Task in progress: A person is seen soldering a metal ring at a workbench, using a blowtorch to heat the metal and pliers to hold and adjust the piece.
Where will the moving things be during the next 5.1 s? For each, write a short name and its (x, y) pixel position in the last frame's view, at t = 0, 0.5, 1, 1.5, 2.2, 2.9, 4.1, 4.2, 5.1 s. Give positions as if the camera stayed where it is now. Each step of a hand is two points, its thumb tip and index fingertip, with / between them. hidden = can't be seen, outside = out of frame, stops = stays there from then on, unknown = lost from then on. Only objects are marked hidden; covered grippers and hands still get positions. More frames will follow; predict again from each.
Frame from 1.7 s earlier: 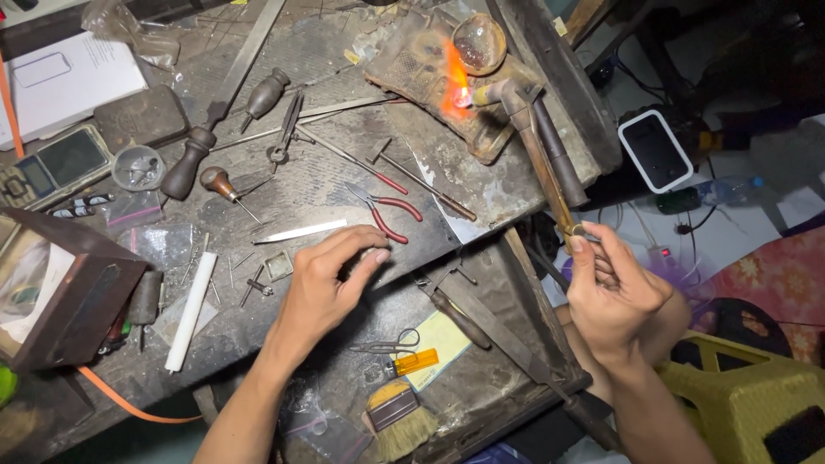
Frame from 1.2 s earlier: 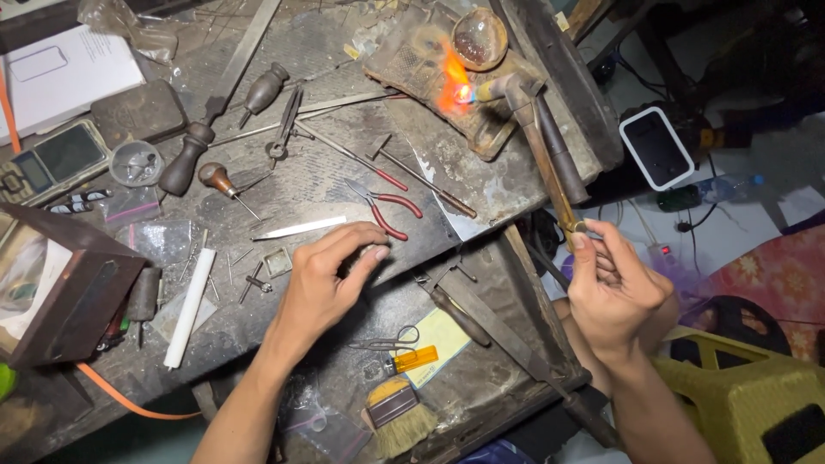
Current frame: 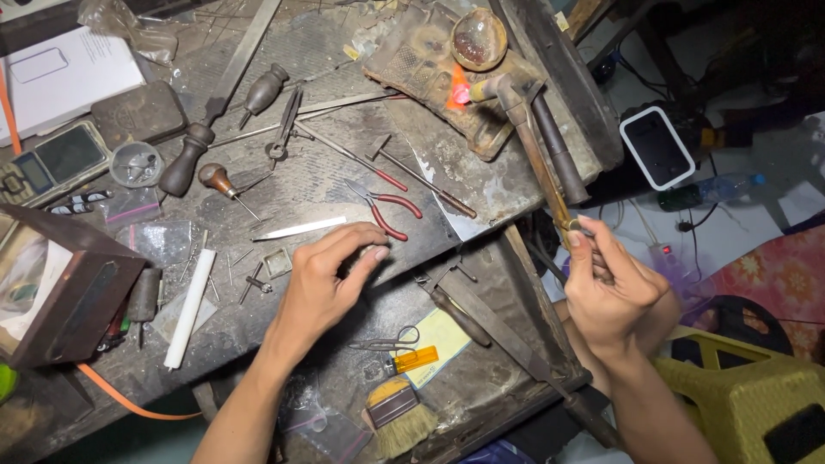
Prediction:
brass blowtorch: (539, 161) (551, 159) (556, 158) (545, 161) (554, 159) (556, 153) (539, 166) stops

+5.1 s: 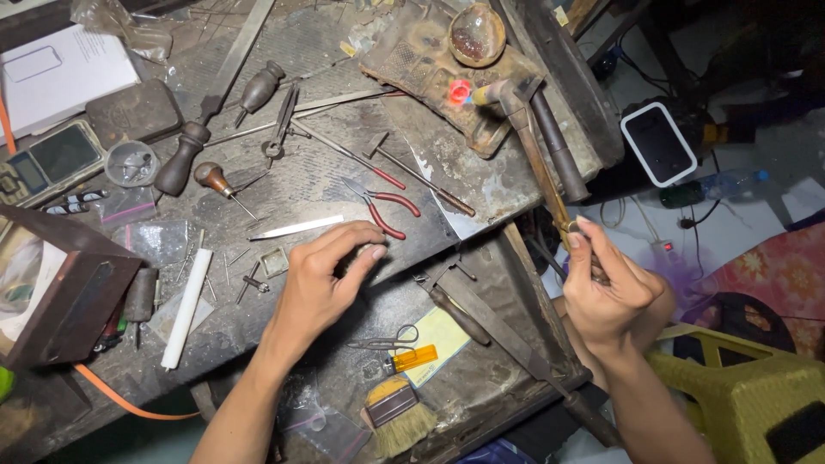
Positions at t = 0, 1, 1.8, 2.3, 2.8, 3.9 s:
brass blowtorch: (538, 164) (539, 160) (566, 145) (554, 4) outside outside
right hand: (577, 230)/(581, 225) (579, 225)/(587, 222) (599, 219)/(595, 195) (577, 46)/outside (558, 19)/(567, 10) (244, 218)/(235, 223)

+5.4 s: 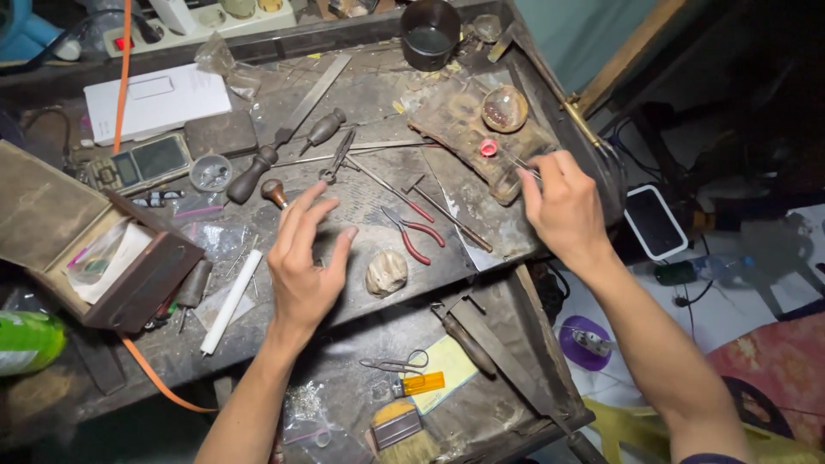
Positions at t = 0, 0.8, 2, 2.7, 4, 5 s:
metal ring: (489, 148) (489, 148) (471, 165) (467, 154) (492, 148) (483, 144)
steel tweezers: (523, 166) (503, 154) (503, 168) (487, 180) (510, 162) (509, 159)
right hand: (522, 172)/(532, 168) (501, 162)/(519, 162) (508, 164)/(512, 172) (500, 176)/(498, 192) (515, 160)/(523, 175) (513, 155)/(518, 166)

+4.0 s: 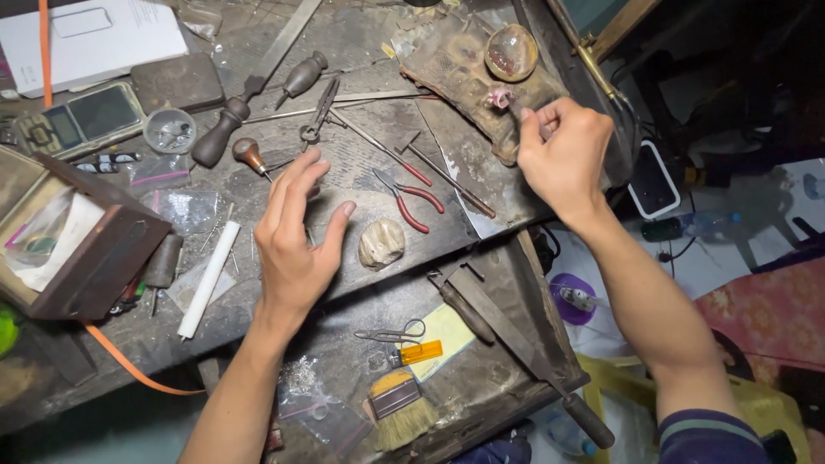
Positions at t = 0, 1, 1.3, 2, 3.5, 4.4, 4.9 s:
metal ring: (499, 98) (489, 93) (398, 84) outside hidden hidden hidden
steel tweezers: (520, 115) (519, 111) (426, 99) outside hidden outside (531, 72)
left hand: (351, 201)/(327, 164) (353, 203)/(335, 167) (412, 269)/(412, 248) (370, 305)/(375, 286) (370, 351)/(367, 315) (369, 347)/(357, 326) (363, 350)/(354, 323)
right hand: (524, 113)/(533, 131) (523, 107)/(527, 120) (437, 99)/(442, 112) outside outside outside (532, 70)/(533, 79)

